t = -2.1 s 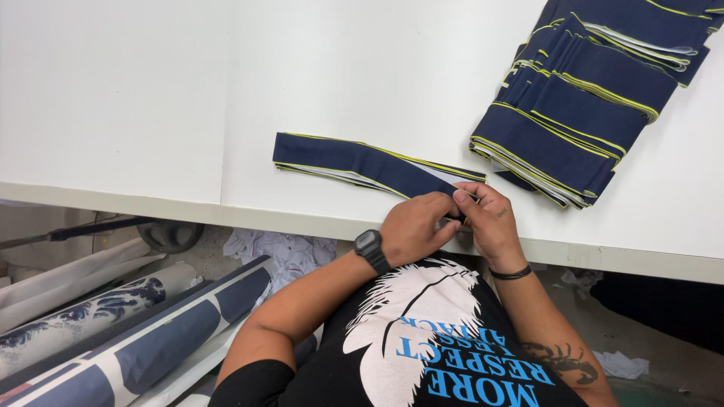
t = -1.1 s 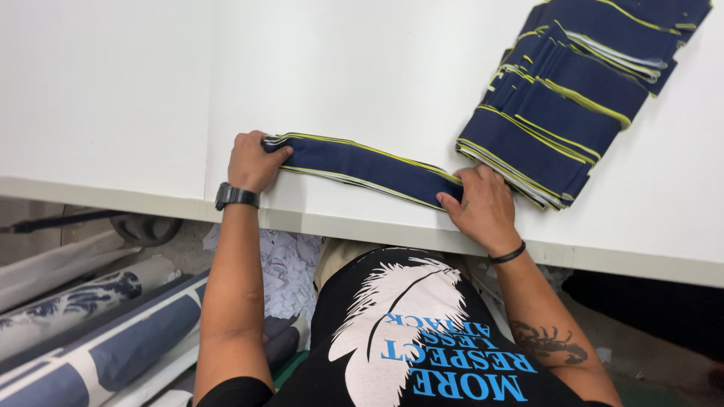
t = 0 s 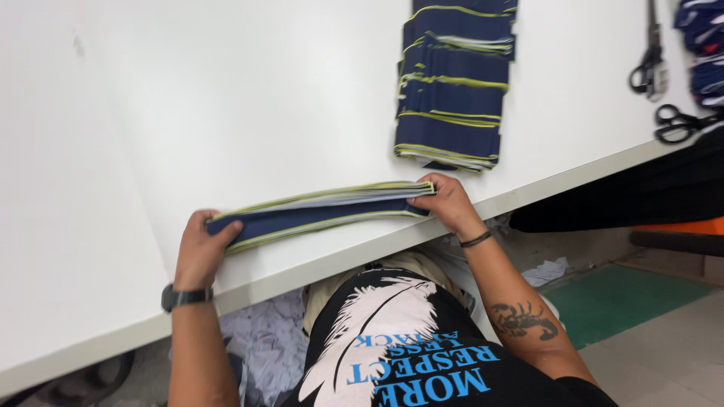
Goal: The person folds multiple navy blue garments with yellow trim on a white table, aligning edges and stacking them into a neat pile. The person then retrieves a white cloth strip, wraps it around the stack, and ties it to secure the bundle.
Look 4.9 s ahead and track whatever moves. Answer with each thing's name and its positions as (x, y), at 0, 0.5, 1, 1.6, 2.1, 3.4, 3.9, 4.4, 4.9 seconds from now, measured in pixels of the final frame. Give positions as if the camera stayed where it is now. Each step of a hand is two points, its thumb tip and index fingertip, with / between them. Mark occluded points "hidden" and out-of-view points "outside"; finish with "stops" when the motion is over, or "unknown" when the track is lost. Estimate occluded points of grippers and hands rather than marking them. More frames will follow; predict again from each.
thin bunch of long navy strips with yellow trim: (322, 211) (503, 56) (464, 5) (444, 28) (457, 8) (435, 25) (440, 28) (434, 30) (429, 13)
left hand: (239, 225)/(224, 216) (434, 170)/(409, 140) (455, 111)/(419, 100) (431, 122)/(400, 123) (488, 75)/(460, 41) (418, 126)/(406, 124) (417, 132)/(406, 126) (402, 128)/(399, 119) (368, 100)/(369, 94)
right hand: (411, 201)/(414, 192) outside outside outside outside outside outside outside outside

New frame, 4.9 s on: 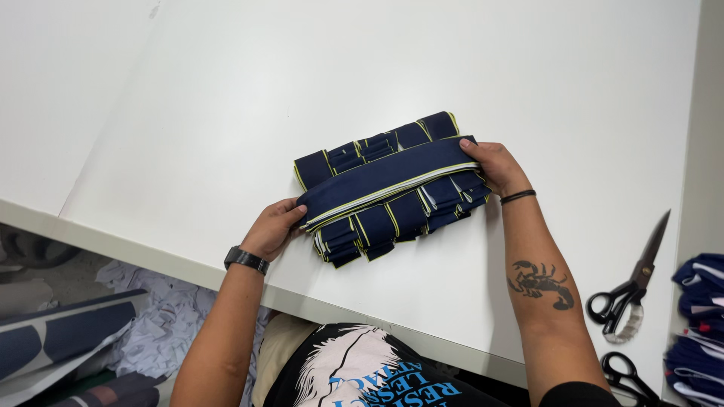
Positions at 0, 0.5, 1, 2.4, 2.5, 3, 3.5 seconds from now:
thin bunch of long navy strips with yellow trim: (388, 180) (395, 180) (395, 175) (413, 176) stops
left hand: (301, 207)/(310, 204) (333, 185)/(296, 174) (335, 184)/(301, 176) (335, 201)/(336, 202) (333, 202)/(334, 204) (336, 200)/(341, 210) (343, 207)/(335, 207)
right hand: (463, 140)/(456, 153) (448, 148)/(462, 142) (447, 147)/(454, 143) (492, 138)/(492, 146) (491, 138)/(494, 143) (494, 135)/(496, 135) (494, 132)/(521, 112)

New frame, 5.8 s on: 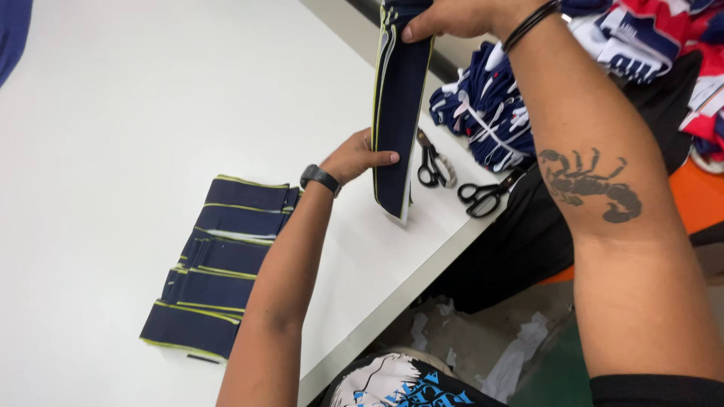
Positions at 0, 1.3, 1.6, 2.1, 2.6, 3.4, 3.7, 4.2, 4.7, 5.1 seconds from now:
thin bunch of long navy strips with yellow trim: (399, 107) (378, 211) (376, 166) (363, 146) (360, 187) stops
folded bundle of navy strips with yellow trim: (190, 330) (190, 330) (190, 330) (190, 330) (190, 330) (207, 344) (209, 341) (202, 354) (117, 364) (165, 309)
left hand: (394, 155)/(397, 137) (350, 209)/(355, 197) (342, 225)/(330, 213) (292, 314)/(287, 296) (164, 340)/(152, 340) (211, 327)/(202, 335) (214, 330)/(208, 337) (199, 353)/(179, 331) (131, 376)/(139, 314) (148, 299)/(155, 278)
right hand: (407, 30)/(415, 18) (405, 189)/(394, 176) (352, 143)/(343, 119) (343, 178)/(338, 133) (300, 317)/(302, 322) (257, 324)/(282, 330) (253, 326)/(277, 325) (256, 340)/(281, 321) (237, 310)/(209, 287) (283, 287)/(237, 291)

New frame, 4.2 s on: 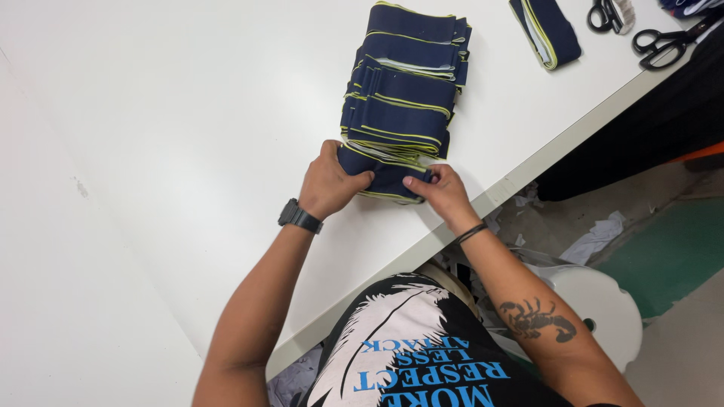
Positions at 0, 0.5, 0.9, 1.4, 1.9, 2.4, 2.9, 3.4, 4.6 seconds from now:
folded bundle of navy strips with yellow trim: (385, 175) (415, 148) (403, 106) outside outside outside outside outside (424, 3)
left hand: (367, 176)/(341, 151) (365, 173)/(360, 113) (360, 99)/(352, 80) outside outside/(376, 3) outside outside outside (366, 112)/(342, 129)
right hand: (404, 179)/(421, 168) (447, 135)/(395, 107) (482, 125)/(413, 121) outside outside outside/(456, 3) outside outside/(441, 3) (413, 116)/(419, 136)

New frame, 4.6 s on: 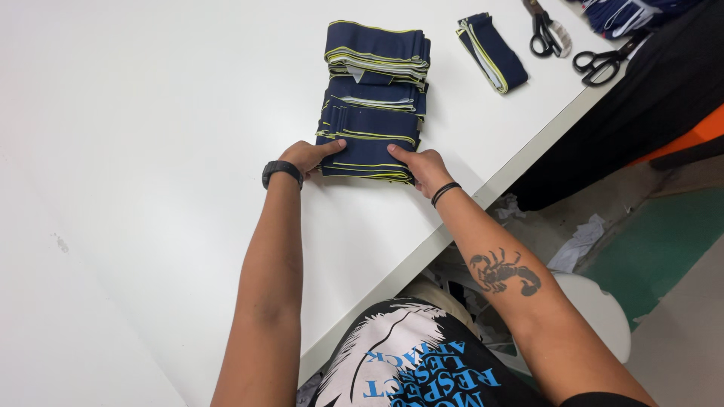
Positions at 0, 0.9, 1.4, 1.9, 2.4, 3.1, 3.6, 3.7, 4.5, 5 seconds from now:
folded bundle of navy strips with yellow trim: (366, 157) (366, 181) (408, 186) (383, 166) (389, 78) (388, 82) (385, 83) (385, 85) (381, 91) (392, 88)
left hand: (345, 147)/(326, 165) (349, 172)/(326, 163) (367, 160)/(352, 122) (344, 148)/(342, 136) (362, 73)/(354, 76) (357, 70)/(323, 68) (351, 60)/(318, 50) (354, 60)/(320, 50) (352, 140)/(333, 64) (344, 98)/(358, 60)
right hand: (391, 147)/(401, 163) (389, 166)/(395, 169) (448, 150)/(402, 136) (443, 166)/(405, 161) (419, 81)/(440, 70) (420, 87)/(452, 77) (426, 65)/(465, 44) (424, 63)/(462, 39) (431, 63)/(460, 39) (426, 63)/(449, 39)

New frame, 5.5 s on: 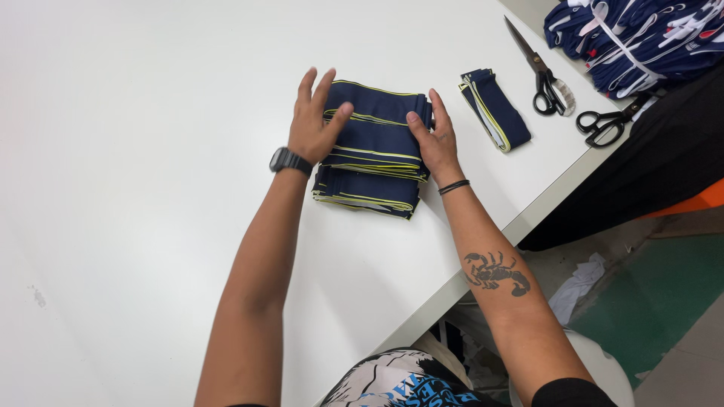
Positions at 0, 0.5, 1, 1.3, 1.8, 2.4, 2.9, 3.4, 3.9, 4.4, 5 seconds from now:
folded bundle of navy strips with yellow trim: (377, 142) (377, 141) (363, 132) (359, 129) (354, 128) (352, 128) (348, 123) (347, 116) (354, 123) (345, 141) (359, 169)
left hand: (353, 112)/(333, 76) (342, 98)/(313, 85) (336, 125)/(314, 133) (338, 124)/(314, 132) (336, 123)/(314, 131) (337, 122)/(315, 131) (301, 134)/(309, 143) (308, 116)/(328, 109) (317, 116)/(330, 121) (313, 139)/(311, 132) (332, 163)/(297, 140)
right hand: (409, 114)/(431, 92) (439, 118)/(454, 111) (394, 130)/(412, 145) (386, 123)/(409, 131) (383, 121)/(397, 134) (373, 127)/(390, 122) (364, 103)/(384, 79) (366, 108)/(388, 79) (371, 112)/(391, 94) (378, 127)/(393, 109) (394, 164)/(417, 145)

